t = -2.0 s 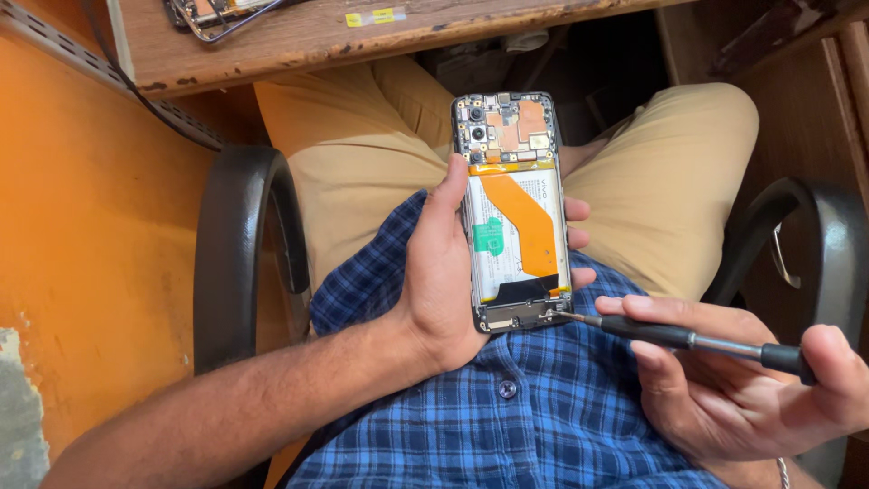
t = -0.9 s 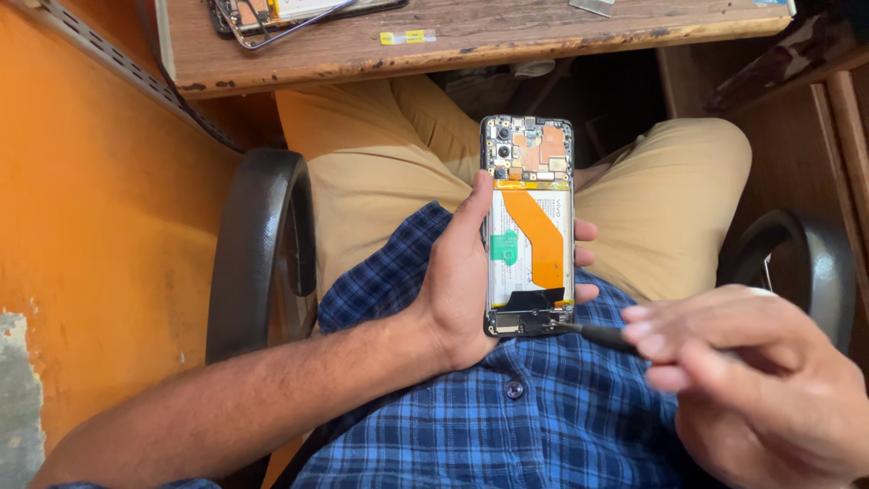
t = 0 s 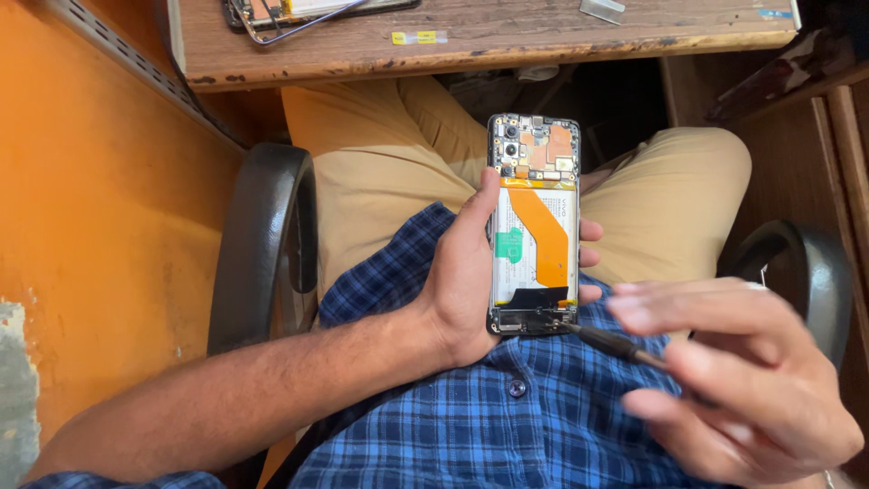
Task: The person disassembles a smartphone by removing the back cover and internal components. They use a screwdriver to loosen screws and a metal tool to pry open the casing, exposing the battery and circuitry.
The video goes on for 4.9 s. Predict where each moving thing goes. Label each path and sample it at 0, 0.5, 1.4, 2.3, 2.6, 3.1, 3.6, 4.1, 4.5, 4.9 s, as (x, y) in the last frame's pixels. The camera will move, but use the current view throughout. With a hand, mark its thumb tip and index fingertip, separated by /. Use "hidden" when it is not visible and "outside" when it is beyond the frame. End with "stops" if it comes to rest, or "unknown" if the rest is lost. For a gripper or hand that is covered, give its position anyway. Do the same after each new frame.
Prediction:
black and silver precision screwdriver: (645, 359) (660, 330) (660, 336) hidden hidden hidden hidden hidden hidden hidden
left hand: (481, 168)/(577, 191) (482, 167)/(574, 193) (481, 168)/(576, 196) (499, 171)/(579, 202) (498, 174)/(586, 203) (500, 172)/(588, 206) (501, 172)/(588, 204) (497, 174)/(586, 204) (488, 172)/(579, 198) (485, 168)/(578, 192)
right hand: (655, 375)/(690, 332) (673, 348)/(725, 281) (633, 374)/(672, 315) (566, 312)/(570, 290) (555, 322)/(556, 286) (557, 322)/(565, 303) (558, 325)/(569, 305) (553, 322)/(567, 304) (585, 349)/(574, 292) (602, 327)/(602, 284)

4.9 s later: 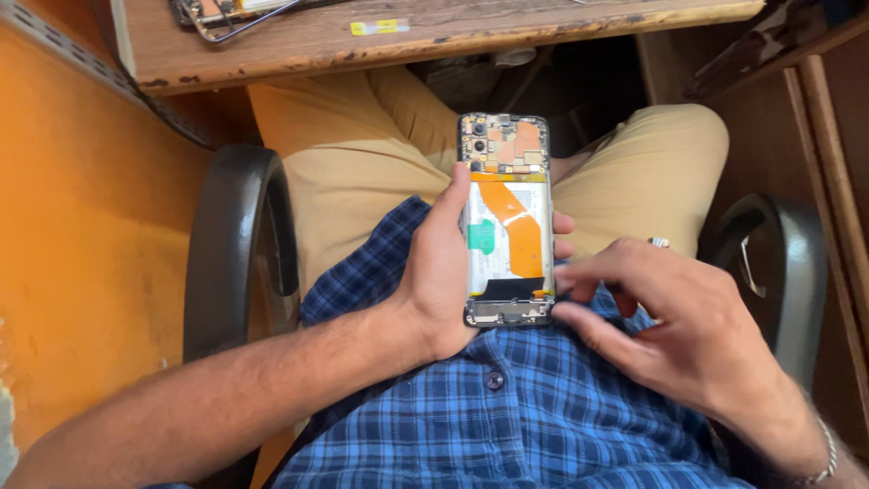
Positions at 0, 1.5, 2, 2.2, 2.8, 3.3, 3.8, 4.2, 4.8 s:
opened smartphone with orange flex cable: (508, 220) (531, 224) (543, 232) (546, 234) (539, 231) (531, 229) stops
black and silver precision screwdriver: hidden (623, 262) (604, 268) (602, 269) (621, 266) (613, 270) (622, 277) stops
black speaker cover with black film: (509, 307) (516, 323) (523, 329) (525, 330) (527, 325) (522, 323) (525, 325) stops
left hand: (455, 163)/(549, 183) (487, 172)/(573, 211) (498, 188)/(578, 228) (500, 190)/(581, 237) (489, 180)/(578, 226) (478, 175)/(575, 216) (477, 183)/(572, 213) (488, 187)/(576, 241) (481, 184)/(572, 217)
right hand: (579, 317)/(576, 274) (636, 245)/(597, 261) (617, 246)/(587, 264) (615, 249)/(588, 268) (625, 252)/(598, 266) (626, 251)/(599, 264) (626, 262)/(601, 269) (622, 266)/(600, 272) (622, 273)/(597, 281)

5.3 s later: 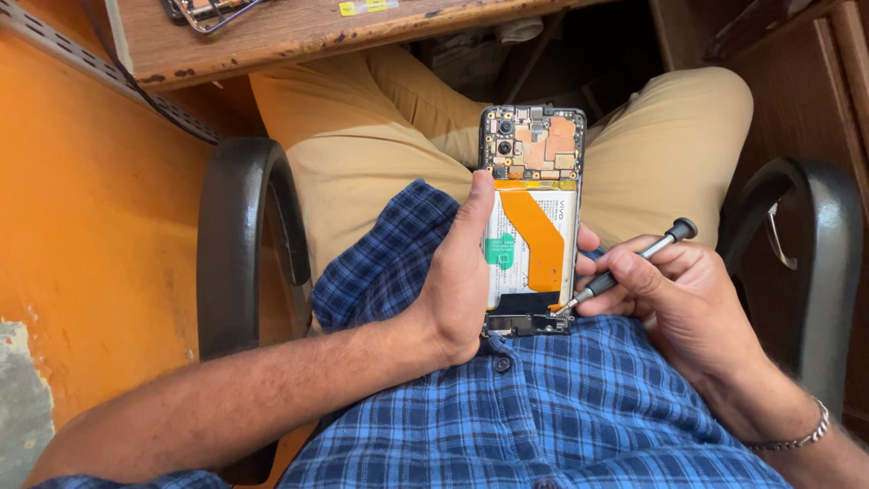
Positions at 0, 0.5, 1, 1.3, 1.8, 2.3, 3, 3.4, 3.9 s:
opened smartphone with orange flex cable: (531, 223) (523, 214) (511, 197) (503, 188) (507, 183) (508, 187) (510, 152) (498, 145) (513, 207)
black and silver precision screwdriver: (625, 268) (639, 263) (703, 225) (679, 236) (658, 250) (695, 238) (653, 269) (659, 276) (606, 286)
black speaker cover with black film: (525, 319) (521, 311) (520, 294) (516, 288) (519, 285) (522, 287) (525, 257) (521, 242) hidden
left hand: (474, 176)/(567, 207) (460, 165)/(562, 191) (446, 144)/(548, 156) (454, 133)/(550, 154) (448, 133)/(551, 152) (445, 132)/(552, 153) (505, 121)/(559, 118) (459, 68)/(536, 98) (554, 216)/(563, 165)
right hand: (624, 255)/(601, 264) (647, 245)/(618, 254) (687, 197)/(672, 226) (659, 222)/(618, 222) (678, 221)/(637, 230) (732, 224)/(671, 214) (644, 220)/(588, 222) (636, 220)/(582, 219) (588, 231)/(543, 234)

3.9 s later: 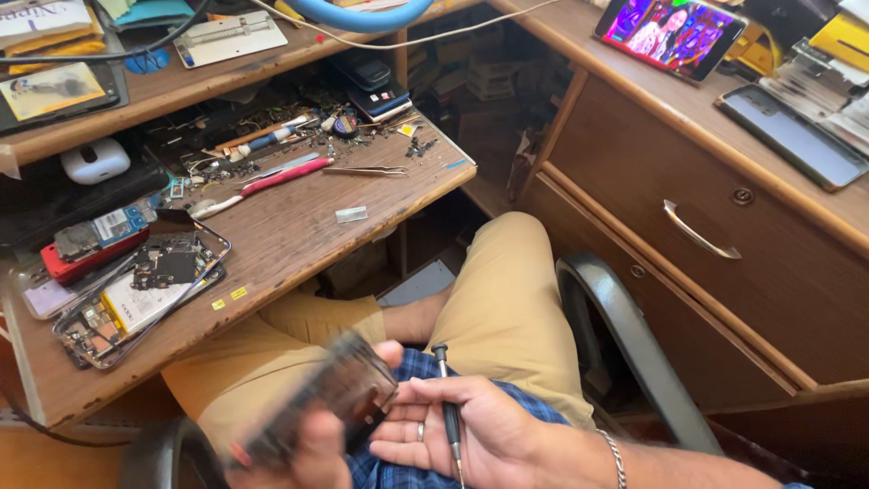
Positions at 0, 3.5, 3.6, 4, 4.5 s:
opened smartphone with orange flex cable: (323, 410) (289, 417) (289, 417) (307, 417) (327, 416)
curved metal tweezers: (367, 171) hidden hidden (484, 307) (479, 435)
black speaker cover with black film: hidden (332, 486) (332, 484) outside outside
left hand: (344, 408)/(358, 355) (236, 385)/(305, 367) (236, 386)/(304, 368) (255, 394)/(334, 373) (285, 393)/(360, 377)

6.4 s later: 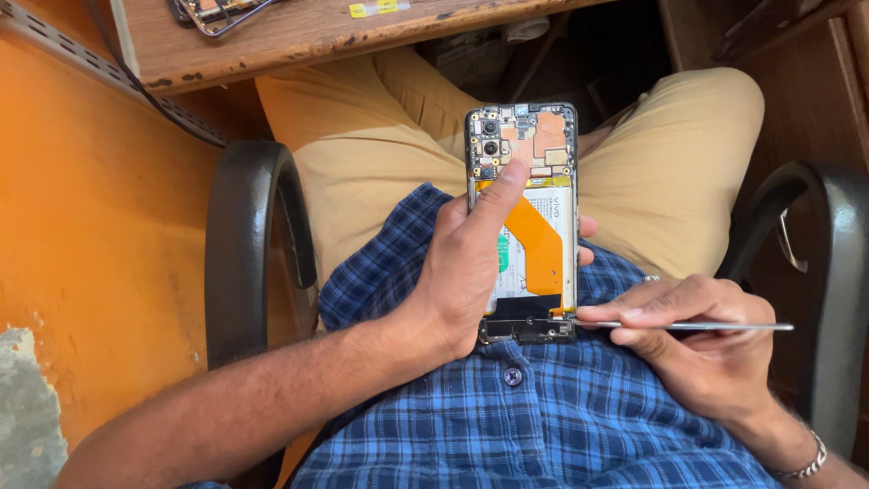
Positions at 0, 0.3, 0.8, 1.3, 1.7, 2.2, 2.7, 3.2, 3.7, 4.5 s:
opened smartphone with orange flex cable: (525, 224) (528, 224) (515, 214) (499, 211) (490, 205) (494, 199) (506, 206) (509, 208) (485, 217) (437, 179)
curved metal tweezers: (682, 325) (679, 320) (694, 290) (679, 345) (667, 340) (663, 378) (662, 378) (806, 385) (564, 299) hidden
black speaker cover with black film: (527, 323) (530, 323) (524, 309) (523, 294) (524, 289) (539, 282) (551, 281) (542, 302) (512, 289) outside
left hand: (512, 160)/(567, 186) (512, 162)/(568, 187) (495, 150)/(557, 173) (457, 142)/(530, 158) (440, 142)/(522, 154) (425, 139)/(525, 143) (438, 150)/(547, 166) (448, 149)/(556, 178) (434, 153)/(535, 183) (375, 128)/(467, 133)
right hand: (626, 331)/(630, 315) (628, 331)/(632, 315) (643, 302)/(654, 289) (603, 318)/(632, 304) (595, 312)/(619, 301) (594, 326)/(630, 334) (603, 333)/(632, 337) (702, 397)/(698, 332) (571, 338)/(543, 305) outside

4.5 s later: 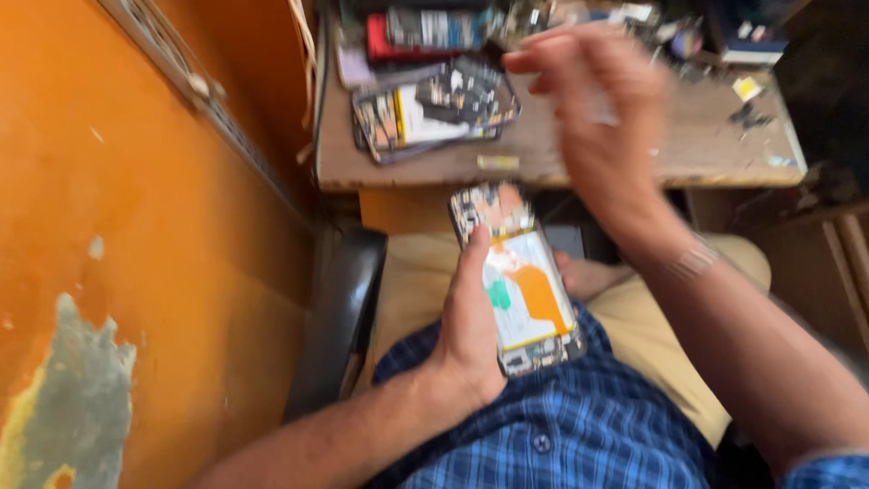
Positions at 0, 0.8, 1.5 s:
opened smartphone with orange flex cable: (517, 280) (499, 264) (540, 292)
curved metal tweezers: hidden outside (779, 404)
left hand: (474, 229)/(549, 248) (448, 219)/(536, 227) (478, 247)/(586, 274)
right hand: (537, 61)/(533, 58) (608, 438)/(592, 444) (692, 436)/(675, 419)

